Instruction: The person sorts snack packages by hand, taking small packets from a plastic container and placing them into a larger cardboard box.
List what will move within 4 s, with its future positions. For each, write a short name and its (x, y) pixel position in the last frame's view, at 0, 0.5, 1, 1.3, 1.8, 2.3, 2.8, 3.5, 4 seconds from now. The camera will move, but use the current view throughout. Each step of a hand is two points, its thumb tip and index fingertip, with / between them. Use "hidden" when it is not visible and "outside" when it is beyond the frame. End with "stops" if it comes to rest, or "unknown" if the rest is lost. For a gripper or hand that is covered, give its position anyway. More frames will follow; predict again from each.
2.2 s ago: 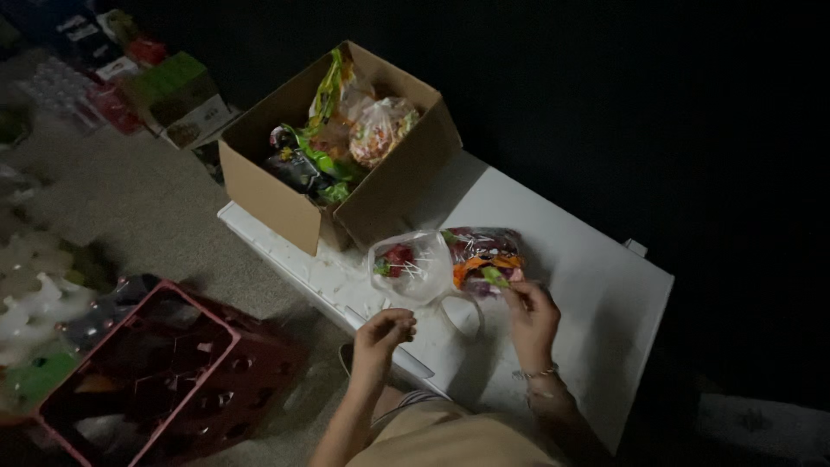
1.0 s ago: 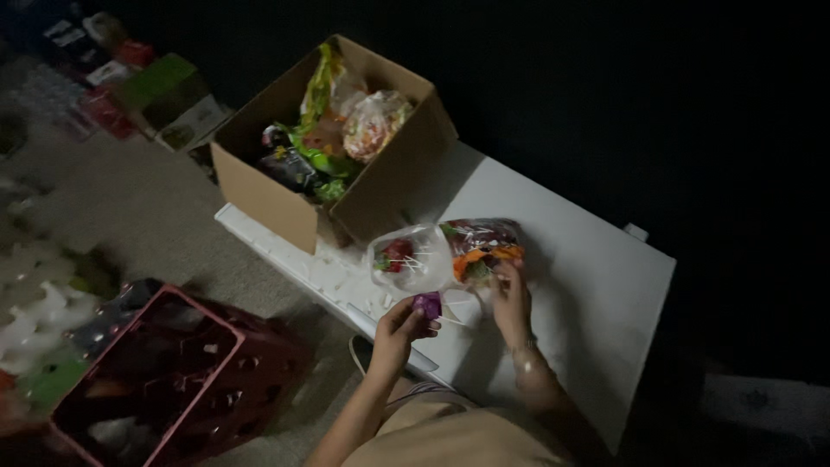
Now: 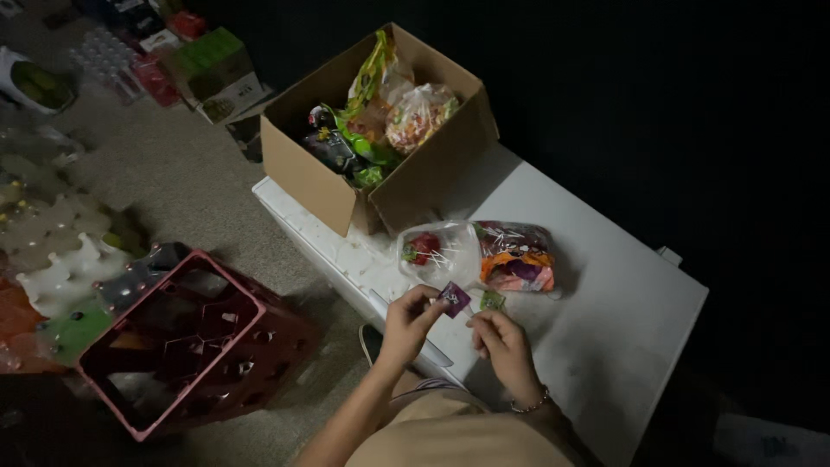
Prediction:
green lollipop: (492, 301) (492, 301) (492, 301) (492, 301) (492, 301) (492, 301) (492, 301) (463, 318) (442, 305)
purple lollipop: (454, 300) (453, 271) hidden hidden hidden hidden hidden hidden hidden
purple lollipop: hidden hidden (406, 304) (419, 307) (434, 304) (431, 278) (427, 246) (427, 246) hidden
left hand: (446, 302)/(445, 306) (394, 300)/(415, 293) (400, 295)/(400, 287) (408, 299)/(410, 280) (427, 308)/(420, 294) (409, 300)/(395, 283) (401, 301)/(399, 288) (441, 303)/(442, 292) (435, 302)/(430, 302)
right hand: (476, 319)/(468, 330) (478, 292)/(476, 292) (423, 316)/(422, 325) (444, 326)/(443, 333) (457, 323)/(454, 328) (463, 296)/(463, 292) (508, 288)/(509, 285) (469, 320)/(465, 315) (426, 344)/(420, 339)

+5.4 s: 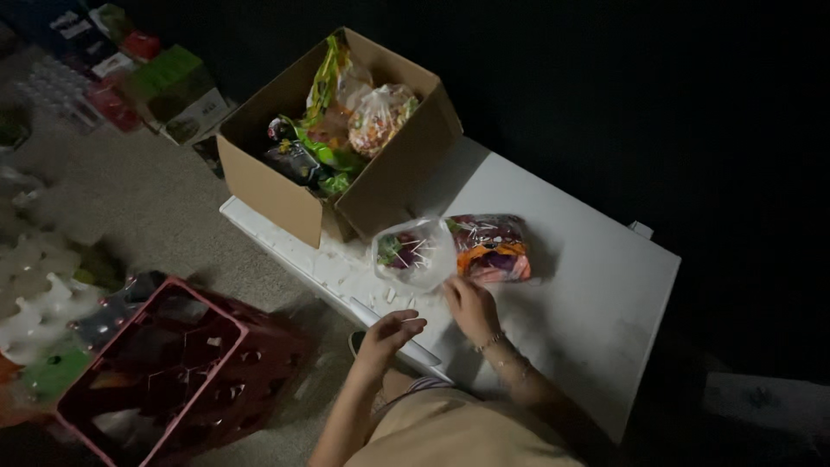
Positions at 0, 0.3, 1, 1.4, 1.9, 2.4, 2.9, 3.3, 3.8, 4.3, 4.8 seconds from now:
orange and clear lollipop bag: (489, 248) (489, 248) (480, 232) (484, 238) (492, 246) stops
purple lollipop: hidden hidden hidden hidden (510, 253) (445, 313) (433, 317) (403, 280) hidden hidden hidden
red lollipop: hidden hidden hidden hidden hidden (454, 301) (444, 300) (469, 283) (458, 294) (426, 301) (425, 309)
left hand: (416, 324)/(419, 315) (429, 331)/(437, 324) (430, 331)/(435, 324) (428, 329)/(433, 323) (426, 330)/(432, 324) (430, 304)/(438, 298) (435, 323)/(426, 304) (402, 286)/(397, 278) (458, 301)/(456, 293) (414, 290)/(419, 305) (420, 292)/(421, 305)
right hand: (444, 287)/(447, 286) (496, 273)/(493, 254) (498, 235)/(493, 228) (511, 232)/(507, 221) (537, 255)/(529, 248) (480, 310)/(477, 305) (472, 313)/(472, 309) (497, 300)/(497, 296) (485, 309)/(481, 304) (449, 327)/(445, 334) (456, 331)/(453, 331)

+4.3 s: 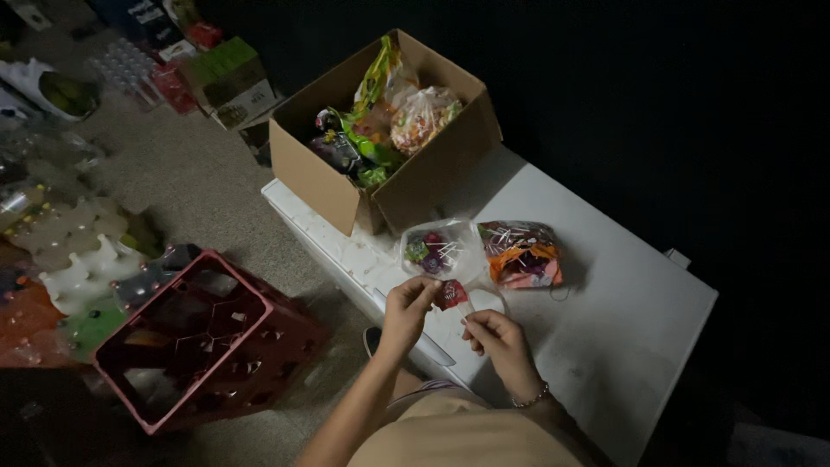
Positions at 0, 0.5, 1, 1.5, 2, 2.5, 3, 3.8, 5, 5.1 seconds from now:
red lollipop: (450, 294) (447, 303) (445, 268) (429, 239) hidden hidden hidden hidden hidden hidden
red lollipop: hidden hidden hidden hidden (522, 270) (454, 298) (440, 297) (421, 250) hidden hidden
left hand: (439, 283)/(442, 298) (444, 286)/(444, 299) (409, 297)/(410, 290) (398, 300)/(403, 296) (416, 305)/(421, 305) (442, 302)/(440, 298) (422, 298)/(426, 295) (381, 292)/(386, 289) (414, 302)/(421, 299) (428, 306)/(437, 301)
right hand: (469, 324)/(464, 331) (475, 329)/(472, 329) (475, 285)/(477, 287) (515, 278)/(521, 279) (542, 292)/(544, 286) (488, 321)/(488, 318) (474, 321)/(477, 321) (510, 272)/(512, 277) (566, 289)/(564, 288) (559, 292)/(556, 289)

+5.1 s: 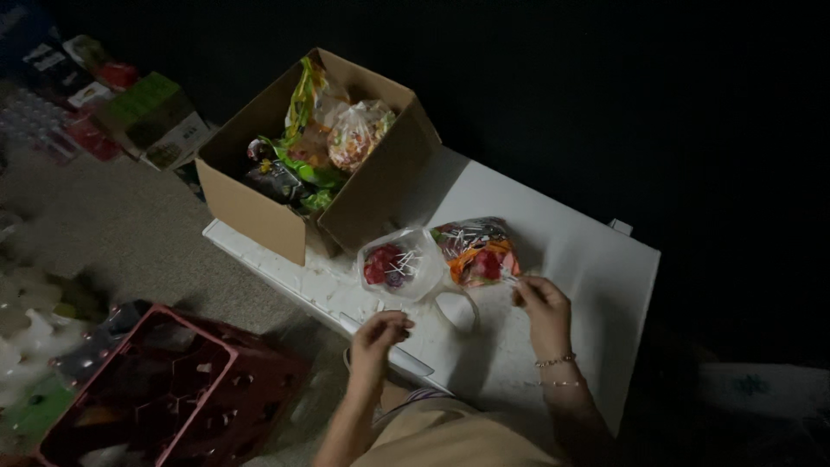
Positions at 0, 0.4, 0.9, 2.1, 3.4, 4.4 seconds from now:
red lollipop: (486, 265) (440, 313) (411, 298) hidden hidden hidden
green lollipop: hidden (417, 302) (373, 297) (366, 302) (356, 312) (345, 305)
purple lollipop: hidden hidden (382, 290) (387, 300) (391, 316) (399, 285)
left hand: (396, 324)/(405, 317) (429, 312)/(436, 328) (390, 307)/(399, 318) (389, 311)/(399, 323) (391, 323)/(365, 341) (360, 309)/(362, 322)
right hand: (519, 284)/(517, 282) (437, 331)/(434, 338) (440, 328)/(436, 334) (391, 322)/(386, 325) (416, 335)/(421, 334) (429, 301)/(429, 300)

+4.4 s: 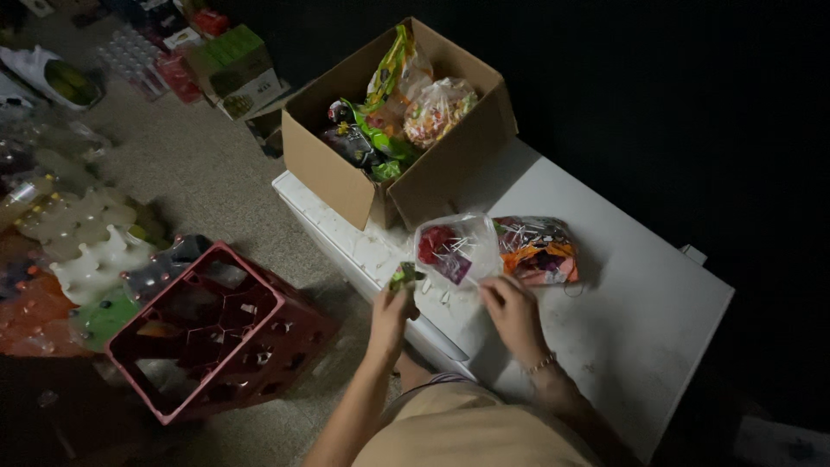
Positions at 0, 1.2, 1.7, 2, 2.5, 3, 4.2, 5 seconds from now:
green lollipop: (403, 275) (444, 292) (439, 296) (440, 275) (457, 242) stops
left hand: (415, 282)/(413, 295) (434, 289)/(433, 290) (428, 296)/(426, 298) (421, 289)/(422, 281) (408, 292)/(412, 281) (424, 298)/(431, 290) (429, 303)/(435, 298) (459, 291)/(466, 308)
right hand: (482, 289)/(482, 288) (462, 315)/(457, 326) (463, 315)/(457, 324) (464, 294)/(463, 307) (521, 282)/(521, 286) (536, 253)/(537, 247) (552, 268)/(553, 262) (495, 320)/(494, 314)

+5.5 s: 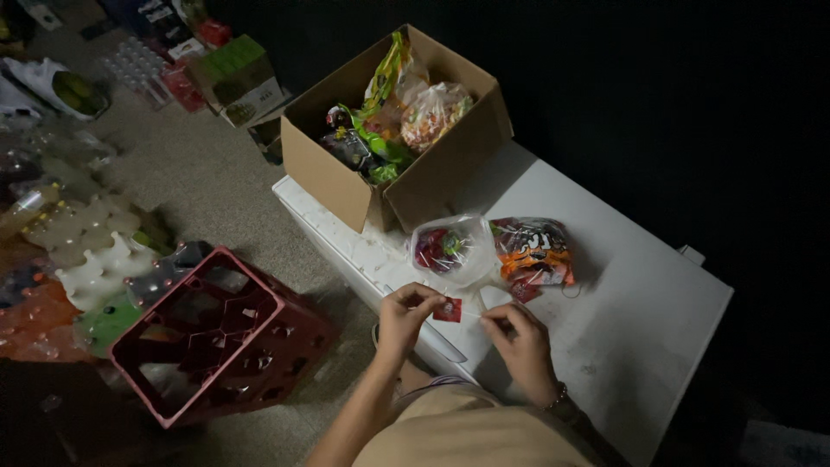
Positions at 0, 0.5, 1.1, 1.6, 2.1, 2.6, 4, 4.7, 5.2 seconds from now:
red lollipop: (447, 309) (444, 259) hidden hidden hidden hidden hidden hidden hidden
red lollipop: (525, 291) (525, 291) (527, 286) (518, 295) (452, 297) (451, 290) hidden hidden hidden
bunch of purple and green lollipops: hidden hidden hidden hidden hidden hidden hidden (544, 291) (520, 289)
left hand: (444, 297)/(441, 300) (415, 287)/(415, 270) (423, 289)/(430, 283) (438, 300)/(441, 297) (441, 298)/(438, 302) (409, 293)/(409, 286) (419, 299)/(421, 293) (458, 327)/(467, 324) (534, 302)/(532, 324)
right hand: (484, 320)/(486, 320) (478, 270)/(478, 269) (541, 271)/(542, 276) (533, 288)/(532, 290) (479, 318)/(480, 320) (480, 313)/(485, 310) (549, 269)/(541, 279) (549, 307)/(557, 324) (509, 322)/(501, 325)

